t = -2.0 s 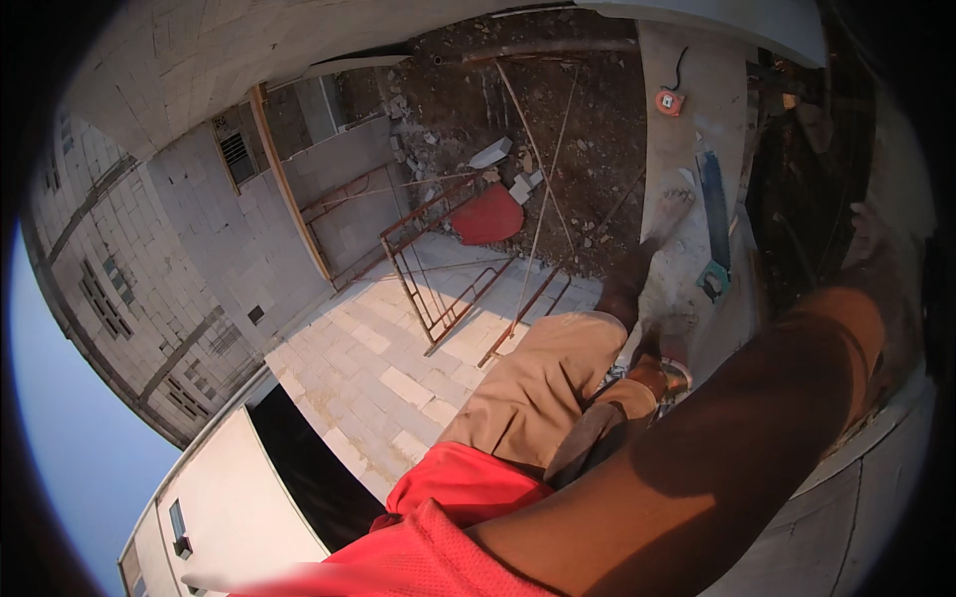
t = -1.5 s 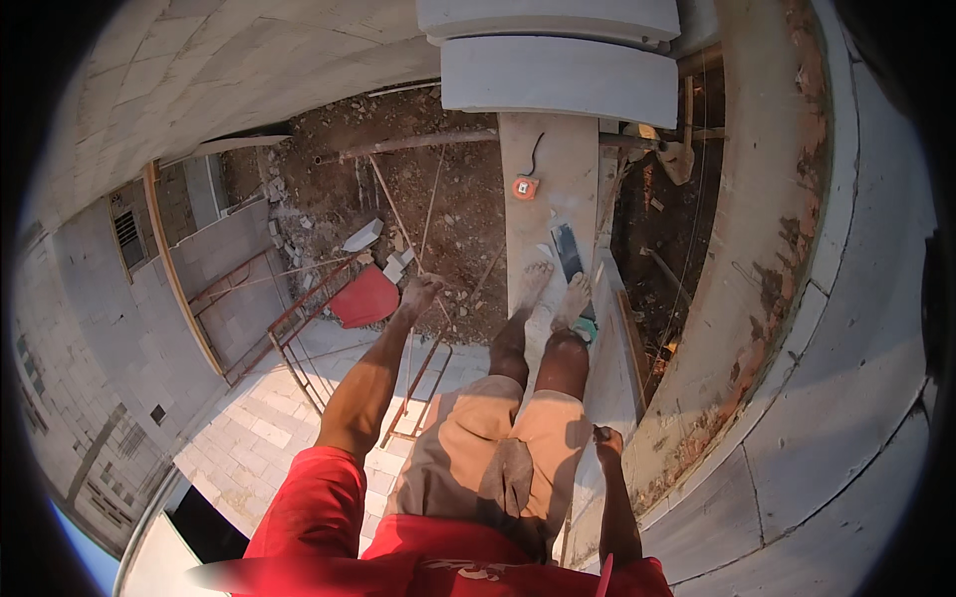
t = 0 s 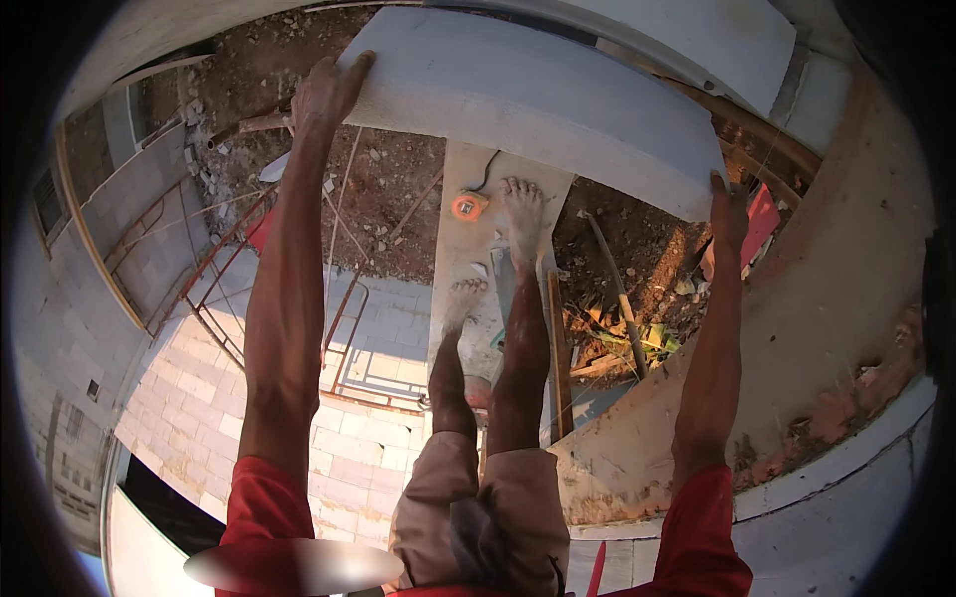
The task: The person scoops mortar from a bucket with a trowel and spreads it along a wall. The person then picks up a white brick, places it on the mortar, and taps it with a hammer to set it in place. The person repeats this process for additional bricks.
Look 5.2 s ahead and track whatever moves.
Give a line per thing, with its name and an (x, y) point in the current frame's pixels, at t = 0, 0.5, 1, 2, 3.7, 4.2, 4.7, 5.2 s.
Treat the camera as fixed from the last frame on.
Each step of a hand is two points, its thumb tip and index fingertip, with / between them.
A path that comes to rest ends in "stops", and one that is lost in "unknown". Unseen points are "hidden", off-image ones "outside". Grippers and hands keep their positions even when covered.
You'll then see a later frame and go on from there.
white aerated concrete brick: (538, 101) (544, 102) (563, 141) outside outside outside outside outside
left hand: (370, 58)/(335, 70) (420, 85)/(375, 37) (431, 135)/(507, 82) outside outside outside outside outside
right hand: (710, 173)/(731, 181) (625, 175)/(619, 136) (632, 199)/(638, 138) outside outside stops

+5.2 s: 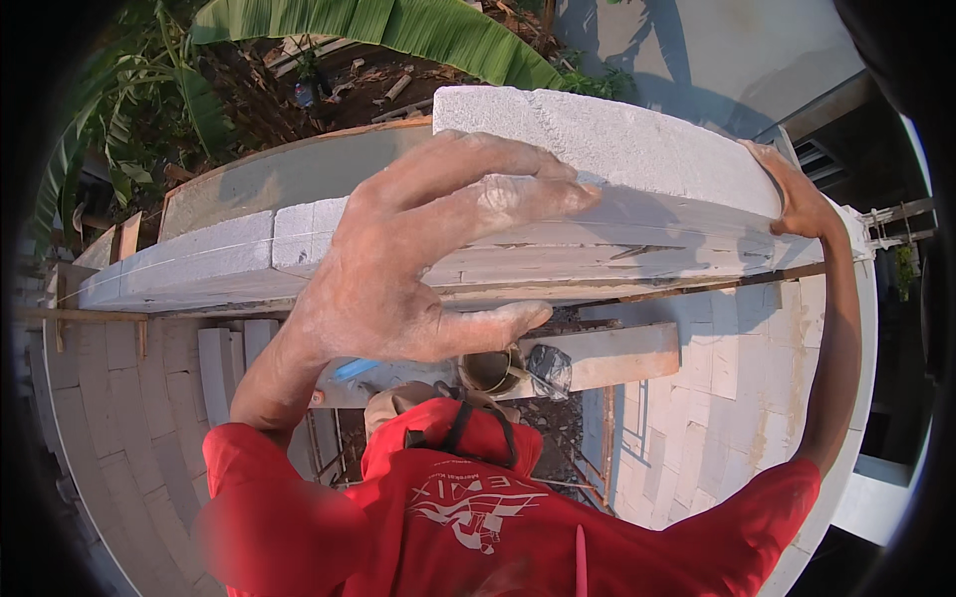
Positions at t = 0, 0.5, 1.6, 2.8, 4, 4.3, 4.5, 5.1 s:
white aerated concrete brick: (627, 172) (595, 178) (593, 184) (593, 187) hidden hidden hidden (629, 171)
metal claw hammer: (541, 382) (541, 382) (541, 382) (541, 382) (541, 382) (539, 384) (538, 387) (564, 382)
left hand: (518, 281)/(561, 193) (462, 269)/(435, 170) (460, 269)/(440, 191) (449, 260)/(432, 201) (399, 281)/(383, 265) (400, 284)/(384, 271) (393, 275)/(376, 261) (267, 194)/(257, 181)
right hand: (783, 235)/(747, 145) (782, 235)/(750, 146) (771, 231)/(748, 150) (775, 149)/(772, 131) (524, 399)/(531, 397) (531, 384)/(535, 376) (530, 383)/(532, 379) (553, 389)/(555, 393)

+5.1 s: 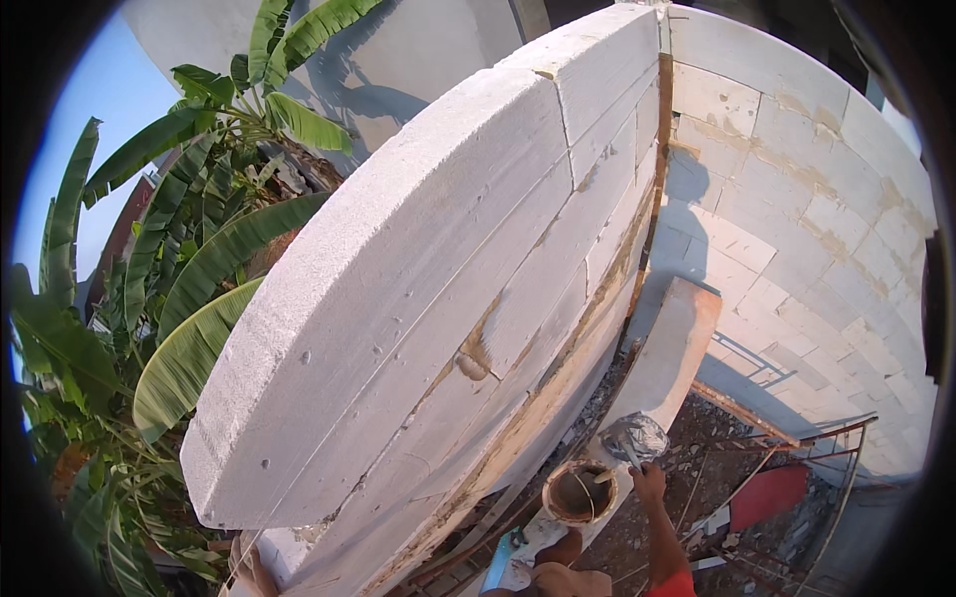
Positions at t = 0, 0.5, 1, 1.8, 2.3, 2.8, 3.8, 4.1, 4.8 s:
white aerated concrete brick: (381, 284) (381, 284) (376, 326) (355, 337) (355, 337) (355, 337) (355, 337) (355, 337) (367, 339)
metal claw hammer: (632, 455) (600, 197) (313, 246) (99, 342) (140, 547) (150, 534) (92, 344) (301, 35) outside
left hand: (251, 543)/(243, 536) (248, 571)/(193, 522) (269, 500)/(205, 422) (344, 579)/(294, 532) (359, 489)/(297, 438) (359, 489)/(300, 442) (355, 548)/(287, 498) (239, 501)/(168, 428) (301, 446)/(262, 355)
right hand: (630, 469)/(638, 467) (679, 344)/(670, 296) (261, 299)/(285, 179) (73, 451)/(71, 385) (125, 557)/(124, 553) (131, 552)/(129, 552) (70, 477)/(75, 428) outside/(340, 18) (619, 9)/outside

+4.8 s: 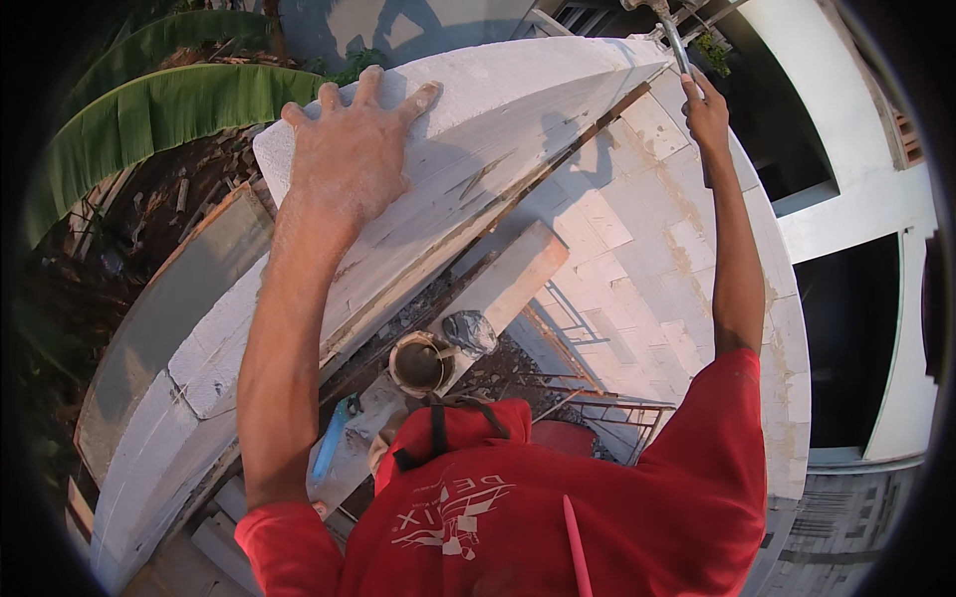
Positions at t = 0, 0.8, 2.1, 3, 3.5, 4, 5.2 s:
white aerated concrete brick: (448, 127) (446, 128) (412, 142) (401, 154) (411, 136) (413, 129) (419, 145)
metal claw hammer: (672, 37) (623, 59) (644, 52) (648, 40) (646, 46) (646, 51) (607, 7)
left hand: (381, 178)/(429, 88) (406, 172)/(423, 86) (335, 212)/(281, 159) (325, 200)/(278, 160) (334, 203)/(283, 162) (332, 209)/(285, 161) (314, 243)/(269, 150)
right hand: (677, 81)/(682, 70) (651, 74)/(655, 63) (671, 83)/(674, 74) (676, 59)/(678, 50) (671, 73)/(673, 59) (666, 80)/(672, 64) (633, 69)/(631, 44)

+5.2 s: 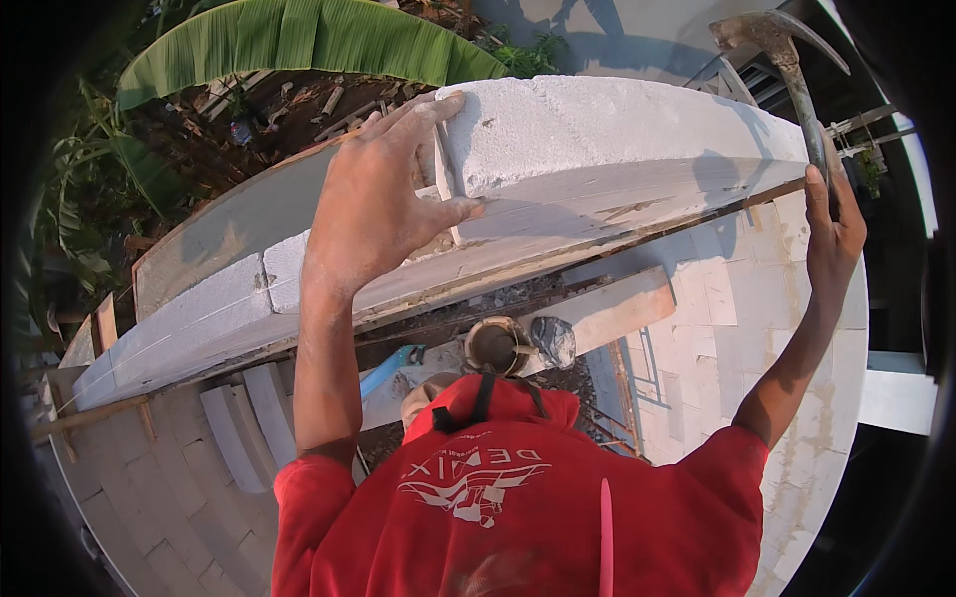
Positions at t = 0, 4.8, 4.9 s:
white aerated concrete brick: (590, 157) (568, 172) (569, 164)
metal claw hammer: (799, 97) hidden (760, 103)
left hand: (462, 208)/(449, 104) (551, 110)/(537, 118) (537, 106)/(522, 114)

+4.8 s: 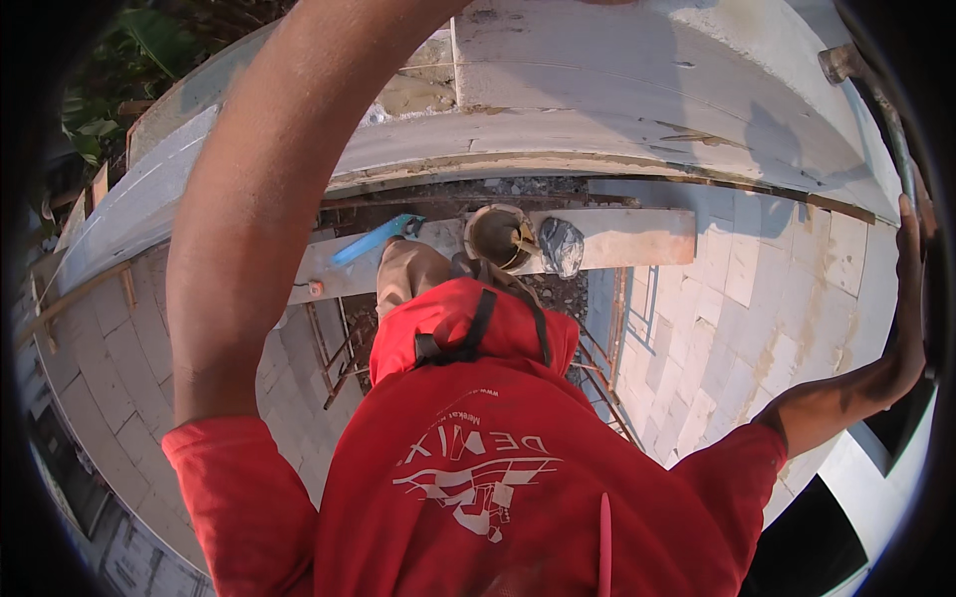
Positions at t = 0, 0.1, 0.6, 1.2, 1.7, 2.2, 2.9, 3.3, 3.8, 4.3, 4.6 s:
white aerated concrete brick: (642, 60) (644, 53) (628, 39) stops
metal claw hammer: hidden hidden (880, 132) (890, 130) (891, 131) hidden (896, 149) (897, 159) (895, 144) (889, 135) (886, 148)
left hand: outside outside (683, 137)/(706, 25) (192, 176)/(179, 160) (209, 98)/(198, 90) (208, 101)/(199, 99) (207, 104)/(199, 103) (208, 108)/(201, 105) (208, 105)/(202, 102) (209, 103)/(202, 102) (214, 109)/(206, 100)

